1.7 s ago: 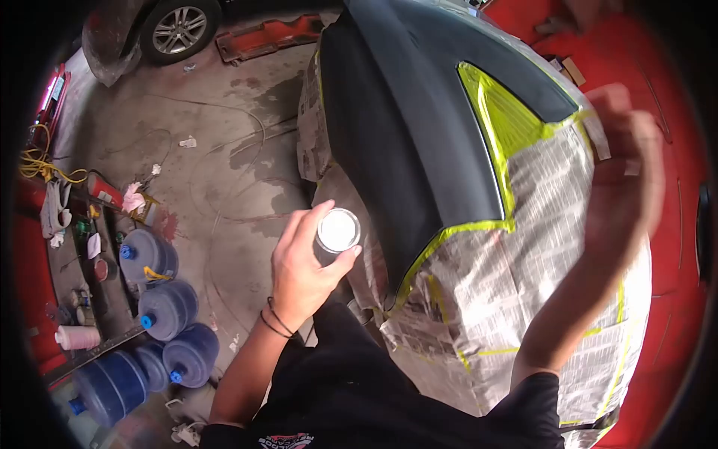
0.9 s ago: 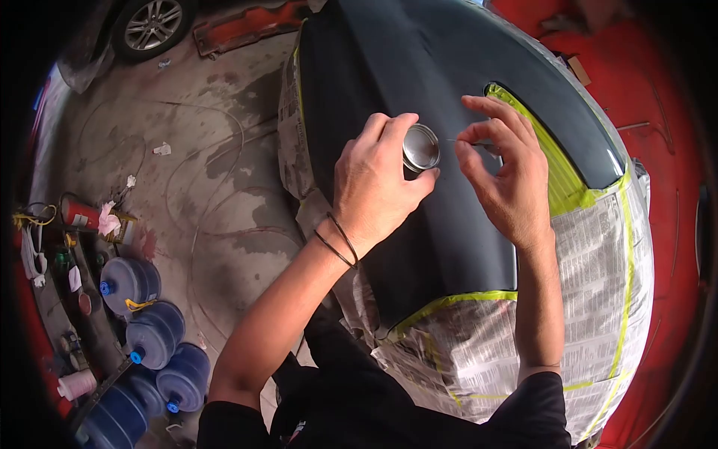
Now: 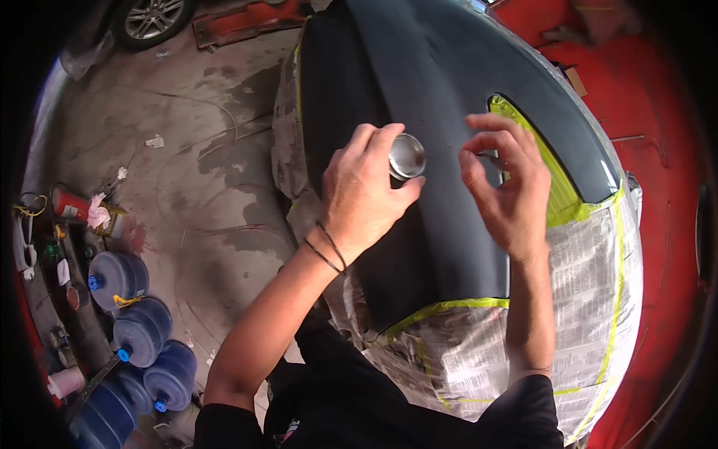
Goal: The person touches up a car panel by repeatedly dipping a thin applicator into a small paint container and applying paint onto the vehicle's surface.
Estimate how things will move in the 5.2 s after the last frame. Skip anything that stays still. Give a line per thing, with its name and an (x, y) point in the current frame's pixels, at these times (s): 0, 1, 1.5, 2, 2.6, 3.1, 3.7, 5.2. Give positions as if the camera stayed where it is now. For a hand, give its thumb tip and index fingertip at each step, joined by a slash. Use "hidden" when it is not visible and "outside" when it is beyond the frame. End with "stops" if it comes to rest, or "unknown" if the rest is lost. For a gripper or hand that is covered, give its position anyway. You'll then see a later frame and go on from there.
small metal paint can: (405, 159) (371, 230) (369, 228) (370, 226) (397, 175) (383, 173) (352, 224) (332, 222)
thin paint applicator: (476, 154) (505, 100) (504, 99) (532, 117) (449, 159) (445, 152) (487, 69) (476, 66)
left hand: (414, 176)/(401, 127) (378, 244)/(366, 198) (377, 243)/(364, 196) (378, 241)/(365, 194) (403, 194)/(389, 143) (390, 190)/(373, 141) (360, 238)/(343, 194) (341, 236)/(320, 193)
right hand: (466, 160)/(469, 151) (494, 91)/(501, 88) (494, 91)/(500, 88) (514, 103)/(519, 103) (434, 166)/(439, 158) (433, 154)/(437, 147) (476, 64)/(479, 60) (472, 65)/(477, 61)

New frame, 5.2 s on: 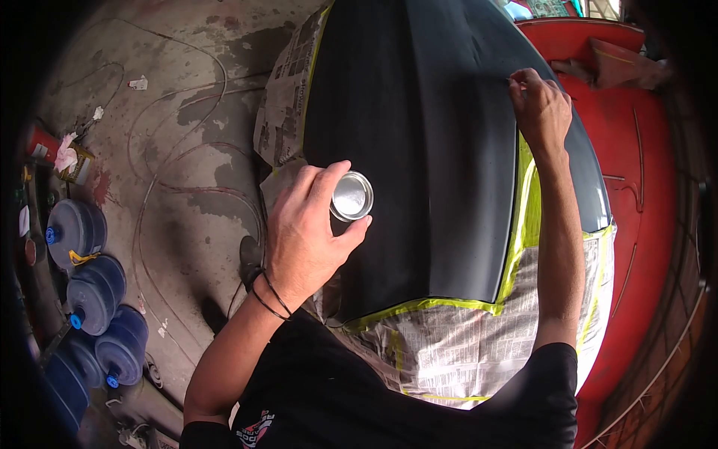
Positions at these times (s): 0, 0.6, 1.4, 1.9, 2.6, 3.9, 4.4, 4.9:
small metal paint can: (350, 200) (347, 202) (343, 201) (359, 184) (383, 173) (358, 187) stops
thin paint applicator: (515, 82) (521, 80) (516, 76) (476, 113) (425, 163) (516, 71) stops
left hand: (354, 217)/(345, 164) (352, 219)/(343, 168) (347, 218)/(338, 165) (362, 203)/(356, 148) (383, 192)/(381, 135) (362, 206)/(355, 151) unknown
right hand: (513, 80)/(517, 77) (512, 75)/(513, 70) (511, 75)/(512, 70) (466, 116)/(466, 104) (422, 171)/(429, 159) (514, 69)/(517, 66) stops

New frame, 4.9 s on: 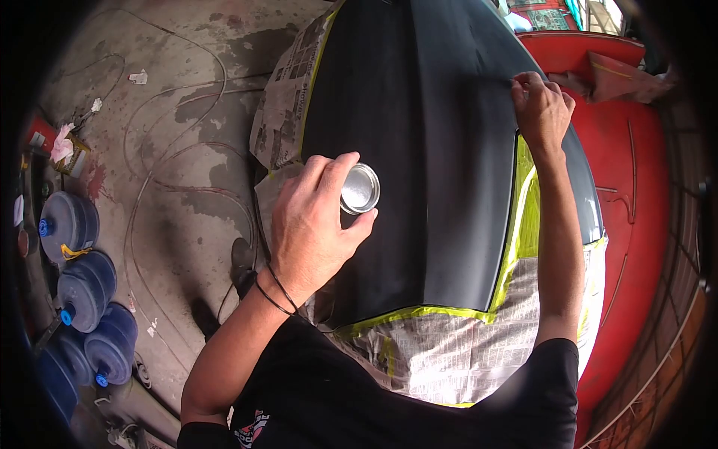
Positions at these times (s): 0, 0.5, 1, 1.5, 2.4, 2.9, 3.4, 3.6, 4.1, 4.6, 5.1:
small metal paint can: (360, 193) (359, 191) (355, 193) (351, 194) (347, 191) (345, 189) (345, 188) (345, 188) (320, 248) (328, 404) (362, 410)
thin paint applicator: (517, 84) (519, 79) hidden hidden hidden hidden hidden hidden (484, 200) (370, 385) (380, 409)
right hand: (516, 83)/(519, 78) (511, 71)/(513, 66) (519, 77)/(518, 75) (517, 75)/(514, 72) (518, 78)/(513, 72) (518, 77)/(513, 73) (516, 77)/(512, 73) (516, 76)/(512, 73) (477, 184)/(480, 180) (366, 387)/(371, 384) (377, 411)/(380, 407)

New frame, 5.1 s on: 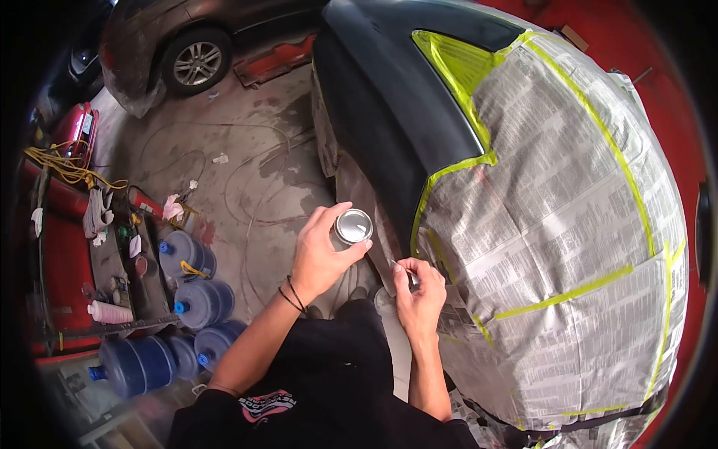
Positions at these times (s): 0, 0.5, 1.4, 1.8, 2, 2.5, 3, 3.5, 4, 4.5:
small metal paint can: (351, 229) (389, 202) (394, 146) (391, 101) (392, 93) (391, 90) (394, 86) (367, 80) (361, 102) (360, 106)
thin paint applicator: (402, 268) (431, 254) (456, 133) (413, 89) (408, 80) (403, 82) (405, 80) (443, 7) hidden hidden
left hand: (365, 244)/(350, 203) (403, 213)/(383, 180) (407, 156)/(388, 124) (398, 113)/(383, 81) (399, 104)/(384, 74) (401, 98)/(385, 72) (403, 97)/(387, 69) (375, 87)/(360, 64) (370, 110)/(357, 84) (369, 115)/(355, 89)
right hand: (397, 268)/(401, 266) (427, 256)/(431, 251) (453, 137)/(457, 133) (415, 91)/(417, 88) (408, 82)/(411, 77) (408, 84)/(407, 78) (411, 82)/(411, 74) (432, 8)/(435, 5) outside outside

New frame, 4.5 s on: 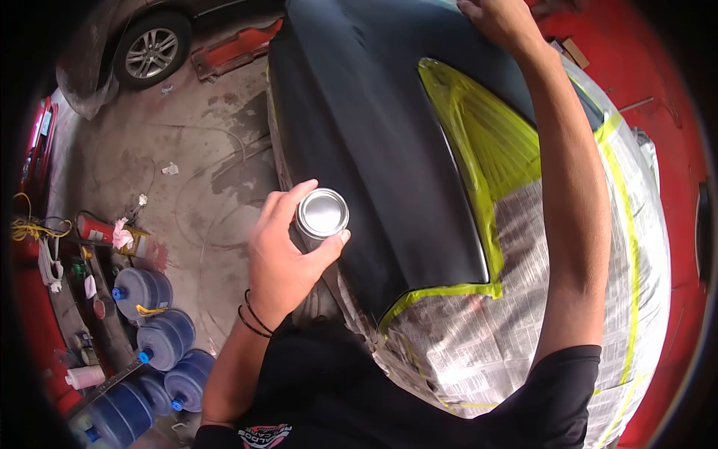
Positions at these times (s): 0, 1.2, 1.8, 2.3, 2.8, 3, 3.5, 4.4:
small metal paint can: (321, 218) (305, 200) (301, 197) (302, 199) (301, 198) (304, 204) (301, 205) (299, 199)
left hand: (336, 233)/(315, 183) (319, 219)/(301, 167) (314, 215)/(297, 162) (316, 215)/(297, 162) (314, 215)/(296, 162) (316, 220)/(298, 168) (314, 222)/(296, 169) (312, 215)/(292, 162)

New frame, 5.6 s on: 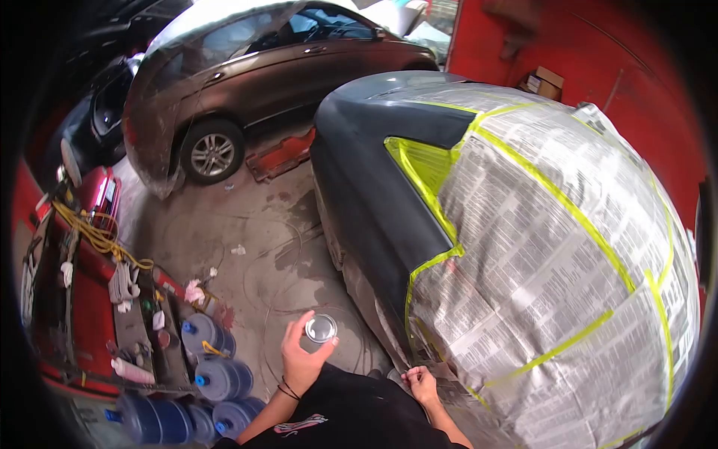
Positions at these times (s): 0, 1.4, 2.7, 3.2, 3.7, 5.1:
small metal paint can: (319, 332) (260, 344) (312, 201) (308, 192) (308, 201) (289, 185)
thin paint applicator: (406, 375) (319, 382) (322, 193) (314, 185) (351, 166) (355, 144)
left hand: (332, 340)/(312, 314) (268, 355)/(260, 322) (319, 208)/(307, 186) (315, 199)/(304, 179) (315, 206)/(306, 187) (291, 195)/(295, 173)
right hand: (409, 372)/(409, 373) (317, 380)/(320, 382) (323, 194)/(325, 190) (314, 187)/(317, 182) (345, 164)/(350, 167) (354, 140)/(356, 143)

